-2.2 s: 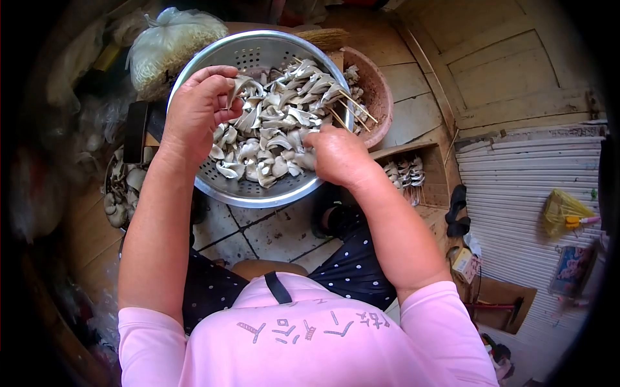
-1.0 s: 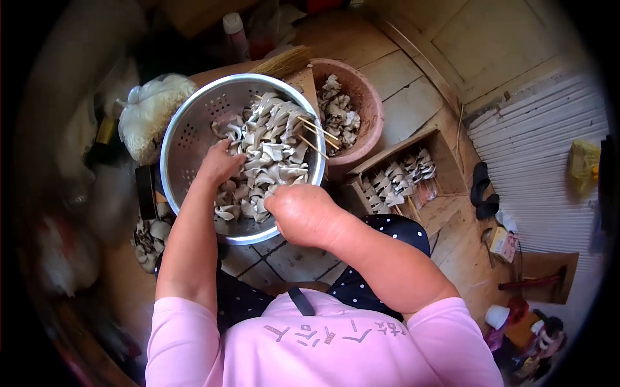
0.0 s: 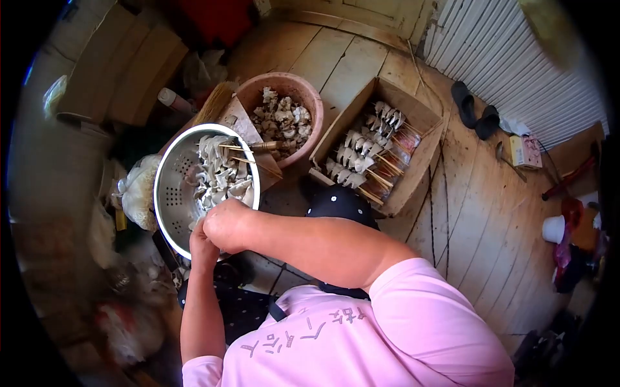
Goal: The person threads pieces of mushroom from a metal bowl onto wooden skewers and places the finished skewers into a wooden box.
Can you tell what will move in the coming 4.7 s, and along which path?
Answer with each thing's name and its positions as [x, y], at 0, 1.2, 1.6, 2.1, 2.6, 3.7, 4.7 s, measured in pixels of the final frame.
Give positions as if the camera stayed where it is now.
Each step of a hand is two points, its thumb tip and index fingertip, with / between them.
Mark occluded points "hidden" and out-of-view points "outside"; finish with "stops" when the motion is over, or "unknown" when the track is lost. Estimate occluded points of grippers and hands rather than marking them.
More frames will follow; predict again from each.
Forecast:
bunch of bare wooden skewers: hidden hidden hidden [263, 125] [170, 187] [171, 226] [170, 213]
single wooden skewer: hidden hidden hidden hidden [167, 205] [179, 240] [175, 229]
curled oyster mushroom piece: hidden [203, 217] [202, 217] [213, 217] [120, 225] [125, 226] [126, 218]
left hand: [221, 226]/[217, 217] [209, 222]/[205, 215] [207, 222]/[204, 214] [218, 226]/[214, 216] [127, 224]/[120, 217] [130, 231]/[126, 222] [130, 223]/[130, 212]
right hand: [227, 238]/[224, 234] [273, 168]/[271, 166] [274, 174]/[275, 175] [294, 161]/[292, 167] [209, 199]/[211, 203] [196, 228]/[197, 228] [197, 221]/[197, 220]

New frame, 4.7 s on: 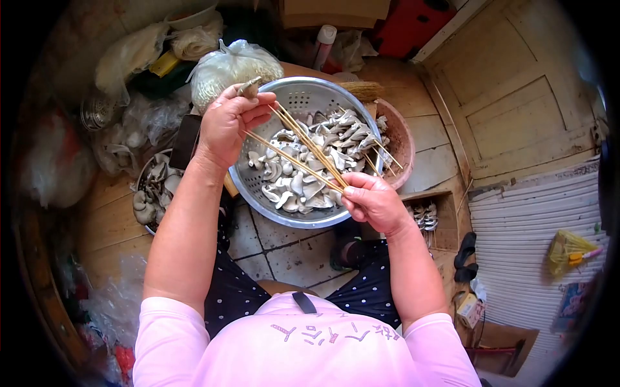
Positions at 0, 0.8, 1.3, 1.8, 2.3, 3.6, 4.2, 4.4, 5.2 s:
bunch of bare wooden skewers: [310, 146] [344, 134] [336, 139] [335, 142] [340, 140] [353, 137] [345, 146] stops
single wooden skewer: [295, 164] [332, 141] [322, 151] [320, 152] [326, 153] [335, 146] [330, 155] stops
curled oyster mushroom piece: [250, 88] [267, 96] [295, 113] [288, 105] [296, 108] [347, 166] [344, 175] stops
long oyster mushroom piece: hidden hidden hidden hidden hidden [316, 171] [302, 114] [295, 111] [334, 161]
left hand: [251, 98]/[261, 89] [267, 107]/[265, 96] [286, 119]/[290, 102] [279, 107]/[280, 101] [289, 113]/[289, 107] [313, 174]/[315, 168] [289, 114]/[290, 113] [284, 112]/[286, 108] [330, 158]/[328, 156]
right hand: [345, 189]/[332, 182] [357, 182]/[348, 177] [349, 183]/[345, 176] [349, 186]/[345, 180] [352, 185]/[348, 180] [359, 180]/[355, 173] [360, 189]/[353, 182] stops

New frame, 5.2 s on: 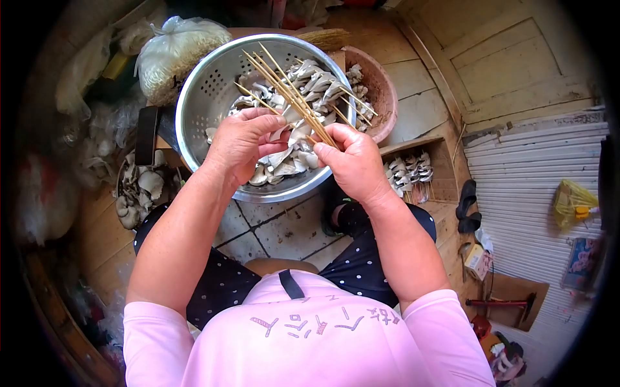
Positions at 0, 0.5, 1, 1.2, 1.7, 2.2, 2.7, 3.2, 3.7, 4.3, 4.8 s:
bunch of bare wooden skewers: [294, 100] [304, 92] [306, 101] [302, 100] [299, 102] [297, 101] [314, 90] [317, 92] [300, 98] stops
single wooden skewer: [278, 113] [284, 104] [288, 112] [283, 113] [283, 116] [280, 112] [291, 99] [293, 101] [285, 112] [282, 114] [282, 116]
curled oyster mushroom piece: [299, 134] [304, 126] [309, 133] [305, 132] [303, 135] [302, 132] [313, 122] [313, 125] [304, 131] stops
long oyster mushroom piece: [287, 119] [290, 112] [295, 119] [290, 120] [289, 122] [288, 120] [299, 108] [301, 110] [290, 119] stops
pale oyster mushroom piece: hidden [284, 144] [251, 85] [244, 76] [242, 76] [279, 104] [287, 94] [290, 95] [278, 104] stops
slender oyster mushroom piece: hidden hidden hidden hidden hidden hidden hidden hidden [242, 77] [238, 73] [269, 95]
left hand: [280, 116]/[279, 115] [287, 149]/[275, 140] [239, 89]/[244, 84] [226, 78]/[231, 76] [228, 78]/[225, 76] [272, 103]/[266, 99] [281, 139]/[277, 138] [285, 133]/[276, 132] [230, 78]/[237, 77] [225, 76]/[228, 75] [261, 97]/[261, 95]
right hand: [319, 147]/[312, 142] [323, 142]/[315, 132] [327, 146]/[322, 142] [324, 147]/[319, 143] [322, 150]/[316, 144] [320, 147]/[315, 143] [329, 137]/[324, 132] [331, 141]/[326, 135] [323, 146]/[317, 140] stops

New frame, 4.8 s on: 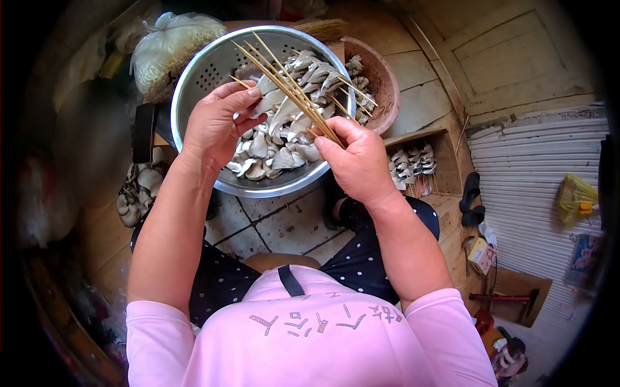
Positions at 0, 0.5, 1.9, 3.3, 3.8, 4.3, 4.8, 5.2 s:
bunch of bare wooden skewers: [293, 92] [301, 87] [296, 96] [341, 63] [337, 64] [299, 83] [284, 97] [285, 99]
single wooden skewer: [276, 108] [280, 101] [277, 110] [317, 58] [312, 57] [275, 91] [263, 111] [264, 113]
long oyster mushroom piece: [284, 114] [289, 108] [288, 118] [319, 75] [313, 73] [283, 103] [277, 120] [279, 122]
pale oyster mushroom piece: [271, 101] [276, 95] [274, 105] [309, 53] [303, 50] [266, 89] [263, 108] [264, 110]
slender oyster mushroom piece: [263, 87] [265, 83] [262, 95] [302, 36] [295, 34] [259, 74] [250, 96] [253, 97]
rounded oyster mushroom piece: hidden hidden [225, 69] [308, 124] [295, 115] [237, 88] [215, 77] [231, 83]
left hand: [254, 89]/[255, 87] [256, 127]/[249, 125] [220, 73]/[211, 66] [307, 134]/[298, 110] [295, 121]/[286, 103] [227, 79]/[228, 75] [207, 73]/[202, 68] [227, 80]/[219, 74]
right hand: [321, 141]/[315, 134] [326, 136]/[320, 130] [323, 143]/[319, 138] [325, 116]/[316, 116] [315, 117]/[309, 119] [308, 133]/[305, 137] [312, 146]/[309, 142] [315, 146]/[315, 146]

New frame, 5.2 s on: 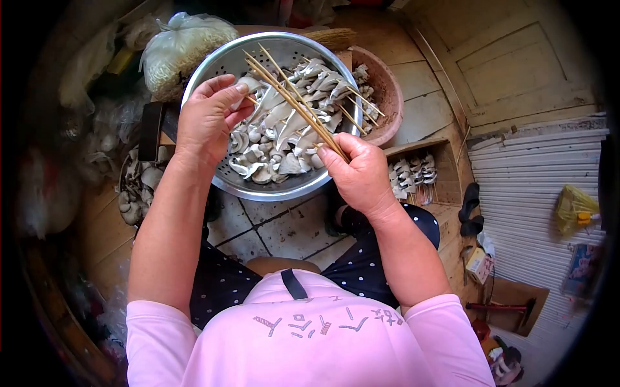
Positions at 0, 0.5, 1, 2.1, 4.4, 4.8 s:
bunch of bare wooden skewers: [297, 105] [299, 103] [348, 53] [342, 46] [246, 105] [246, 106]
single wooden skewer: [277, 118] [279, 115] [334, 69] [326, 79] stops
rounded oyster mushroom piece: [245, 87] [257, 93] [315, 50] hidden hidden hidden
left hand: [242, 83]/[233, 78] [254, 90]/[244, 84] [245, 79]/[244, 76] [255, 85]/[253, 80] [244, 77]/[259, 82] [244, 76]/[258, 82]
right hand: [325, 153]/[325, 152] [327, 149]/[326, 149] [369, 91]/[368, 94] [371, 83]/[370, 84] [348, 118]/[352, 118] [351, 114]/[352, 114]

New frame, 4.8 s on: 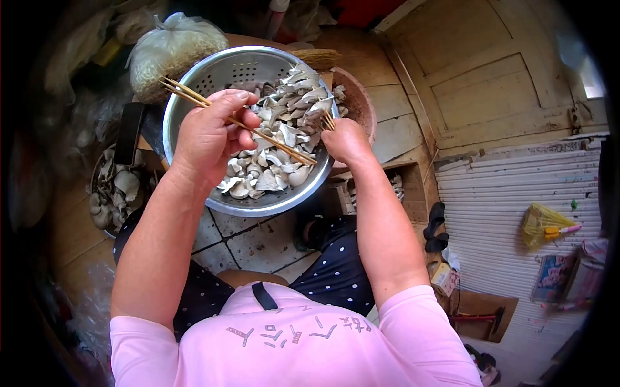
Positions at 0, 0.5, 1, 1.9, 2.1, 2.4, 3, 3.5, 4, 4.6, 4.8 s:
bunch of bare wooden skewers: [239, 124] [246, 126] [255, 126] [249, 113] [245, 109] [255, 113] [261, 119] [271, 122] [271, 117] [224, 113] [218, 103]
single wooden skewer: [310, 97] [318, 87] [392, 88] [402, 195] [397, 192] [383, 196] [379, 196] [383, 194] [378, 196] hidden hidden
bunch of mushroom-filled skewers: [306, 99] [316, 90] [383, 88] [399, 194] [394, 191] [382, 195] [378, 195] [381, 193] [376, 196] hidden hidden
left hand: [241, 94]/[253, 100] [247, 96]/[257, 101] [243, 91]/[251, 90] [245, 87]/[249, 83] [238, 82]/[243, 79] [247, 84]/[252, 81] [255, 89]/[260, 84] [265, 92]/[269, 90] [288, 99]/[288, 100] [218, 91]/[235, 105] [208, 83]/[225, 100]
right hand: [329, 136]/[330, 136] [329, 128]/[328, 131] [384, 131]/[377, 132] [401, 217]/[400, 218] [397, 213]/[397, 213] [387, 217]/[387, 219] [385, 215]/[382, 218] [388, 216]/[384, 218] [387, 217]/[390, 208] [283, 145]/[278, 138] [264, 138]/[258, 142]

